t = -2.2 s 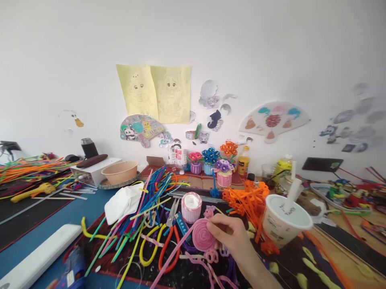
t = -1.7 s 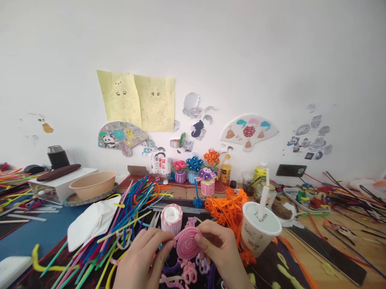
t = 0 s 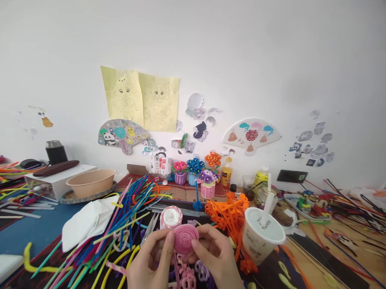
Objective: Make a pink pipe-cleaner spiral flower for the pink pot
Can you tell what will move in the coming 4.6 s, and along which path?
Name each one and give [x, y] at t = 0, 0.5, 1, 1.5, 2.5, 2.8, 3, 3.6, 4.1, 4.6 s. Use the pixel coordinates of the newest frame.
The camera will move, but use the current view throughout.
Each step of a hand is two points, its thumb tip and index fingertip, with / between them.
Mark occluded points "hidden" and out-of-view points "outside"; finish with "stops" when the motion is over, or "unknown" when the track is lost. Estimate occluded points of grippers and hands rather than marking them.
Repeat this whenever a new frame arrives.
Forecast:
pink pipe-cleaner spiral: [186, 239] [188, 238] [193, 240] [191, 236] [192, 233] [192, 233] [192, 233] [198, 247] stops
right hand: [191, 241]/[189, 239] [191, 239]/[188, 235] [192, 236]/[192, 240] [193, 233]/[192, 236] [196, 229]/[191, 233] [196, 228]/[191, 233] [197, 229]/[191, 233] [199, 228]/[199, 235] [199, 229]/[200, 236] [202, 226]/[201, 231]

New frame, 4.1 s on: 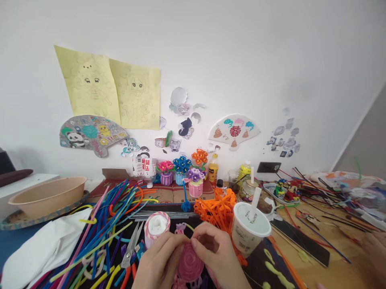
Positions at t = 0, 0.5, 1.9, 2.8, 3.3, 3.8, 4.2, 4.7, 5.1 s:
pink pipe-cleaner spiral: [189, 262] [190, 259] [189, 259] [186, 248] [188, 243] stops
left hand: [183, 249]/[190, 245] [182, 249]/[190, 244] [180, 248]/[190, 244] [176, 242]/[178, 232] [179, 243]/[180, 240] [183, 245]/[185, 236] [179, 246]/[183, 232] [179, 244]/[183, 230] [177, 244]/[181, 237]
right hand: [189, 238]/[191, 246] [192, 235]/[191, 240] [191, 238]/[189, 243] [191, 242]/[189, 243] [193, 244]/[190, 234] [190, 240]/[187, 229] [190, 241]/[186, 230] [190, 242]/[185, 230] [192, 238]/[188, 227]

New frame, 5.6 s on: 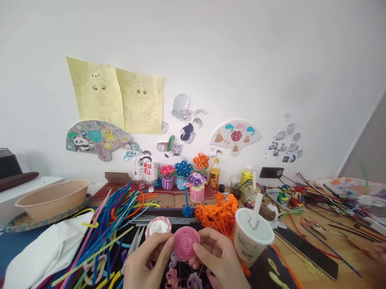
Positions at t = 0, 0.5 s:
pink pipe-cleaner spiral: [186, 243] [183, 255]
left hand: [176, 243]/[176, 243] [176, 244]/[174, 255]
right hand: [193, 244]/[193, 246] [188, 271]/[185, 259]

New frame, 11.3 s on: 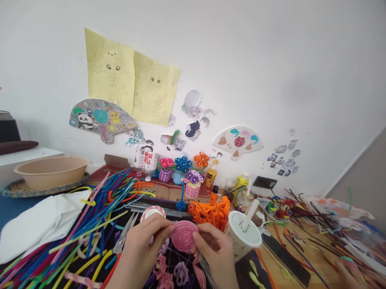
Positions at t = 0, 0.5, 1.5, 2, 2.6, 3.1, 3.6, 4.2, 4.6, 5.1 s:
pink pipe-cleaner spiral: [184, 237] [184, 238] [184, 234] [178, 232] [176, 262] [178, 266] [178, 266] [177, 266] [177, 263] [179, 232]
left hand: [173, 225]/[174, 233] [170, 227]/[176, 231] [174, 229]/[174, 231] [171, 226]/[172, 226] [176, 241]/[176, 252] [176, 244]/[175, 259] [177, 245]/[175, 260] [176, 243]/[175, 258] [176, 242]/[174, 257] [172, 227]/[173, 231]
right hand: [193, 234]/[191, 236] [191, 234]/[190, 237] [193, 230]/[192, 231] [182, 239]/[183, 242] [184, 246]/[182, 250] [184, 246]/[182, 254] [180, 249]/[179, 254] [181, 248]/[179, 251] [187, 239]/[182, 248] [176, 247]/[173, 240]

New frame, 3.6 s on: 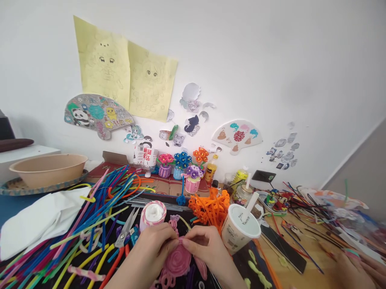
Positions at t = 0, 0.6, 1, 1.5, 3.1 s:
pink pipe-cleaner spiral: [179, 258] [178, 258] [178, 255] [180, 226] [180, 249]
left hand: [178, 239]/[176, 253] [177, 237]/[176, 251] [176, 235]/[175, 249] [173, 221]/[173, 225] [177, 233]/[177, 244]
right hand: [180, 242]/[180, 247] [182, 241]/[180, 244] [187, 232]/[183, 241] [177, 241]/[173, 234] [185, 235]/[185, 236]

